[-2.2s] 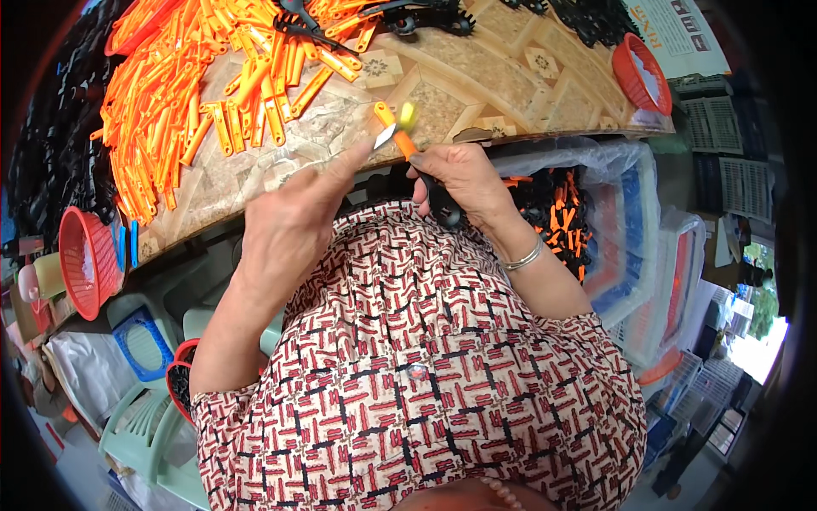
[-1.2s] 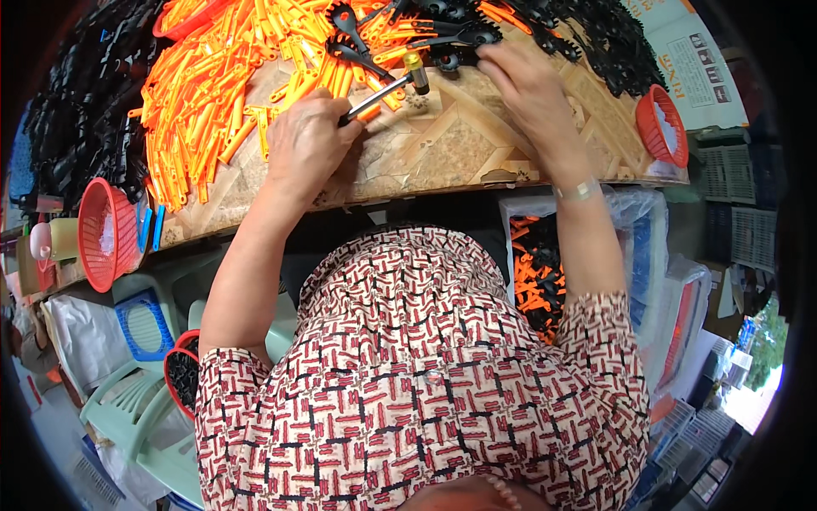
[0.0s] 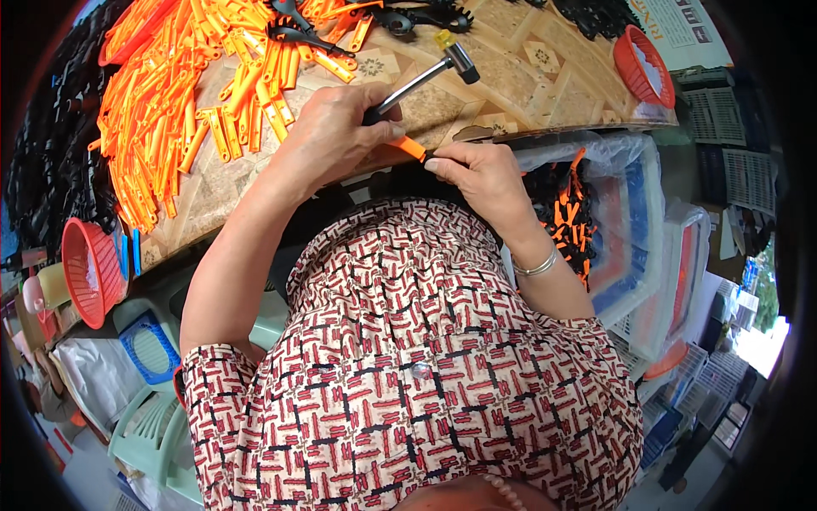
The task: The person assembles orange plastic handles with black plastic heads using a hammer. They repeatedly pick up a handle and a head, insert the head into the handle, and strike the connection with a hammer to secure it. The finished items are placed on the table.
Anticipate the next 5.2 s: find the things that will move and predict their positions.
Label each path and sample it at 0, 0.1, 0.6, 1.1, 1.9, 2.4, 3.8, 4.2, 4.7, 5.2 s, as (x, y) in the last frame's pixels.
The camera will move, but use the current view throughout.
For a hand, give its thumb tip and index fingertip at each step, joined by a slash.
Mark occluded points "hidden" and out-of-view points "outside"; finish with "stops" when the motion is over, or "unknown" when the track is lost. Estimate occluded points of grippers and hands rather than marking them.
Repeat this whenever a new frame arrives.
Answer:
small mallet hammer: (393, 100) (393, 96) (393, 103) (402, 109) (345, 129) (358, 157) (252, 111) (280, 102) (300, 90) (220, 66)
black pasta server with orange handle: (428, 158) (427, 159) (421, 163) (419, 164) (410, 162) (410, 165) hidden hidden hidden hidden
orange handle cover: (405, 144) (404, 143) (402, 146) (402, 147) (390, 135) (386, 132) hidden hidden hidden hidden
black pasta server head without handle: hidden hidden hidden hidden hidden hidden (408, 80) (420, 113) (430, 158) (417, 86)
orange handle cover: hidden hidden hidden hidden hidden hidden (259, 104) (319, 123) (333, 120) (246, 129)
left hand: (395, 130)/(382, 121) (396, 128)/(385, 119) (391, 134)/(387, 120) (396, 131)/(394, 113) (323, 166)/(338, 125) (329, 193)/(349, 158) (265, 120)/(255, 126) (309, 106)/(304, 108) (325, 100)/(318, 103) (243, 72)/(231, 68)
right hand: (431, 165)/(440, 163) (431, 166)/(437, 163) (415, 176)/(421, 180) (412, 171)/(420, 178) (405, 159)/(406, 188) (405, 160)/(408, 188) (433, 67)/(422, 58) (420, 126)/(412, 101) (433, 169)/(423, 141) (432, 105)/(421, 80)

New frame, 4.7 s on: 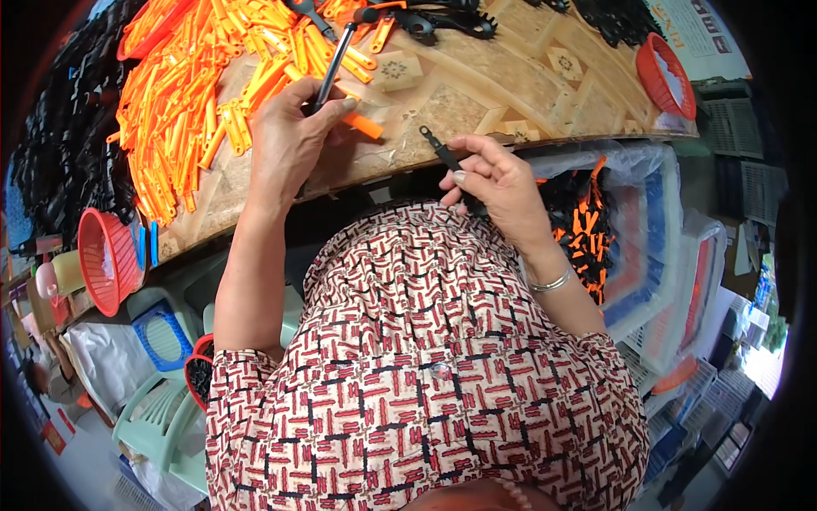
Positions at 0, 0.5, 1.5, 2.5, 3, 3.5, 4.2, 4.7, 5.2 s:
small mallet hammer: (324, 89) (243, 63) (185, 69) (274, 103) (238, 99) (266, 114) (344, 114) (405, 125) (406, 131)
black pasta server head without handle: (453, 164) (440, 91) (424, 105) (551, 32) stops
orange handle cover: (357, 123) (270, 128) (270, 128) (270, 128) (270, 128) (302, 118) (392, 129) (439, 152) (436, 156)
black pasta server with orange handle: hidden hidden hidden (436, 21) (450, 23) outside (453, 178) (454, 187) (451, 189)
left hand: (349, 101)/(342, 104) (267, 69)/(254, 65) (209, 57)/(206, 61) (280, 114)/(275, 93) (262, 93)/(255, 94) (304, 103)/(288, 95) (381, 115)/(370, 104) (435, 140)/(422, 130) (426, 144)/(409, 131)
right hand: (456, 174)/(446, 146) (456, 109)/(446, 85) (434, 123)/(441, 105) (453, 34)/(448, 7) (443, 30)/(449, 17) outside (459, 185)/(445, 202) (457, 190)/(447, 212) (450, 183)/(443, 212)

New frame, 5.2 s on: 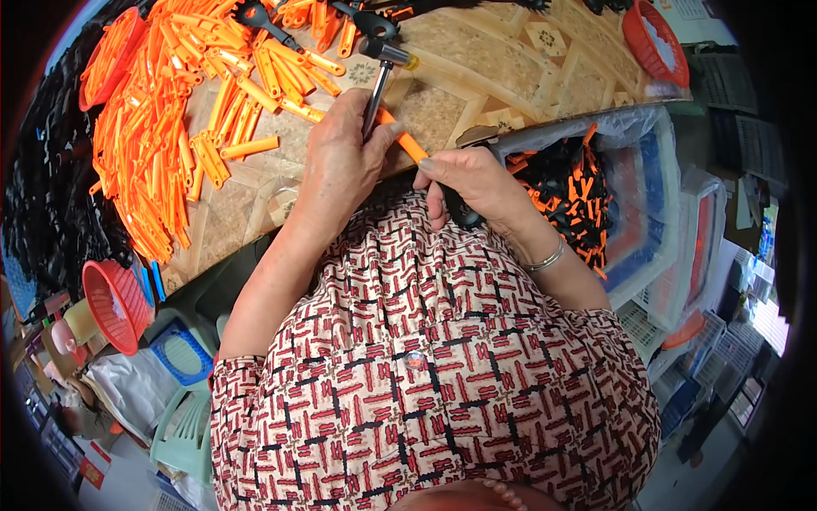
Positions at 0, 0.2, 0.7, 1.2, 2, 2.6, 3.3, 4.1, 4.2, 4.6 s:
small mallet hammer: (371, 115) (366, 117) (339, 140) (238, 134) (312, 105) (203, 93) (266, 101) (302, 115) (335, 122) (344, 120)
orange handle cover: (402, 137) (401, 134) (397, 129) (439, 135) hidden hidden hidden hidden hidden hidden
black pasta server with orange handle: (428, 166) (427, 164) (421, 157) (473, 160) hidden hidden hidden hidden hidden hidden
black pasta server with orange handle: hidden hidden hidden hidden hidden outside (429, 132) (405, 160) stops
orange handle cover: hidden hidden hidden hidden hidden hidden hidden (331, 130) (369, 137) (377, 134)
left hand: (394, 124)/(375, 115) (384, 117)/(371, 102) (334, 177)/(340, 124) (250, 150)/(229, 105) (325, 105)/(323, 84) (219, 83)/(214, 76) (276, 96)/(265, 93) (329, 122)/(317, 98) (362, 128)/(346, 109) (372, 125)/(356, 110)
right hand: (424, 160)/(423, 190) (421, 159)/(426, 192) (416, 154)/(417, 181) (468, 154)/(475, 180) (357, 17)/(373, 9) outside (455, 144)/(445, 138) (414, 174)/(426, 180) (413, 172)/(428, 179) (415, 170)/(413, 175)

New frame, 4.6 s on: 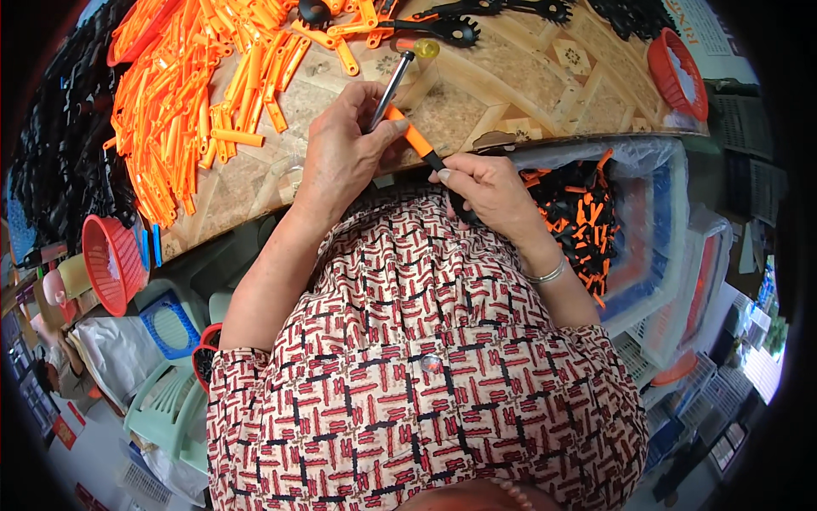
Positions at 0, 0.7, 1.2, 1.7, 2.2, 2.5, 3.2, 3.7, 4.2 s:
small mallet hammer: (379, 112) (359, 115) (382, 157) (357, 148) (302, 147) (274, 153) (240, 140) (274, 47) (309, 74)
black pasta server with orange handle: (435, 162) (438, 152) (436, 146) (436, 147) (464, 163) (557, 176) hidden hidden hidden
orange handle cover: (410, 132) (408, 120) (407, 113) (411, 118) (439, 129) (526, 156) hidden hidden hidden
black pasta server with orange handle: (415, 26) (415, 26) (415, 26) (415, 26) (415, 26) (415, 26) (401, 26) (443, 108) (429, 163)
orange handle cover: hidden hidden hidden hidden hidden hidden hidden (288, 105) (332, 102)
left hand: (407, 122)/(392, 104) (359, 134)/(368, 97) (366, 167)/(377, 144) (337, 161)/(365, 159) (297, 163)/(319, 152) (290, 168)/(292, 147) (267, 147)/(264, 143) (293, 62)/(263, 64) (330, 89)/(337, 78)
right hand: (441, 173)/(437, 178) (430, 143)/(441, 178) (431, 136)/(435, 165) (431, 140)/(433, 165) (462, 160)/(461, 177) (558, 176)/(559, 187) (417, 29)/(415, 18) (450, 120)/(455, 101) (429, 175)/(438, 180)

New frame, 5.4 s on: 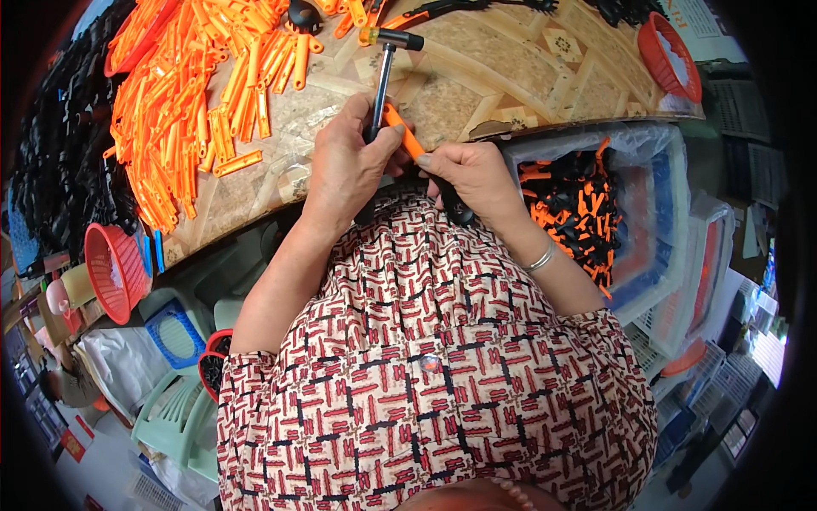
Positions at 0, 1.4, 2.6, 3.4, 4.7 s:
small mallet hammer: (378, 112) (368, 174) (302, 62) (258, 104) (289, 122)
black pasta server with orange handle: (431, 10) (431, 10) (437, 83) (397, 111) (467, 138)
orange handle cover: hidden hidden (316, 57) (302, 104) (340, 132)
left hand: (402, 125)/(396, 111) (345, 207)/(358, 169) (316, 74)/(288, 75) (284, 119)/(285, 113) (315, 145)/(313, 134)
right hand: (420, 160)/(422, 181) (423, 160)/(427, 173) (448, 88)/(438, 76) (408, 109)/(395, 100) (465, 132)/(457, 125)

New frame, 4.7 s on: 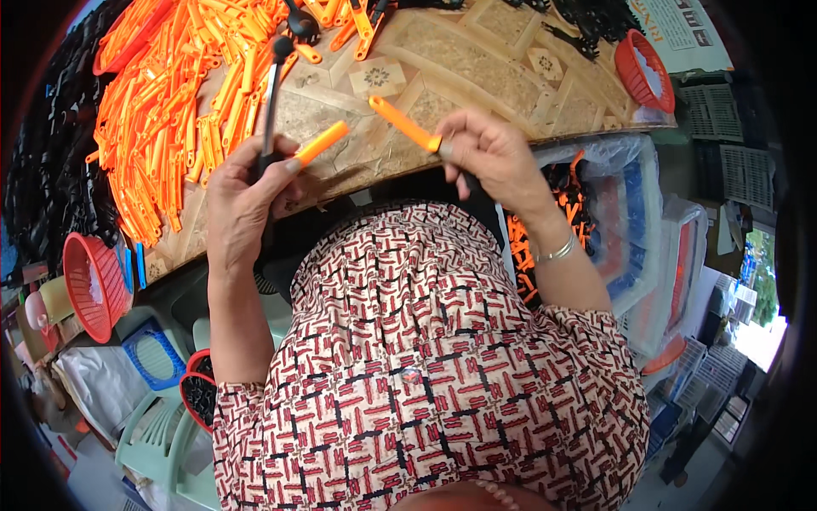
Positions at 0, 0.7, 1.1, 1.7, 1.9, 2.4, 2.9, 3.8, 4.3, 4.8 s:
small mallet hammer: (268, 134) (308, 120) (360, 112) (376, 110) (363, 100) (337, 147) (324, 171) (242, 152) (221, 170) (225, 167)
black pasta server with orange handle: (444, 149) (411, 178) (407, 178) (412, 180) (411, 177) (404, 169) (399, 167) hidden hidden hidden
orange handle cover: (318, 146) (350, 158) (377, 156) (386, 157) (386, 153) (383, 141) (380, 143) hidden hidden hidden
bunch of black and orange pasta servers: hidden hidden hidden hidden hidden hidden hidden outside outside (390, 12)
left hand: (294, 158)/(291, 148) (323, 151)/(325, 121) (352, 144)/(360, 119) (369, 133)/(372, 105) (365, 119)/(359, 91) (305, 195)/(320, 144) (294, 219)/(307, 174) (269, 176)/(258, 150) (254, 183)/(237, 159) (230, 191)/(217, 173)
right hand: (441, 144)/(434, 138) (412, 186)/(391, 203) (407, 186)/(400, 208) (405, 172)/(403, 202) (402, 168)/(407, 202) (401, 164)/(399, 190) (392, 165)/(393, 190) outside outside outside

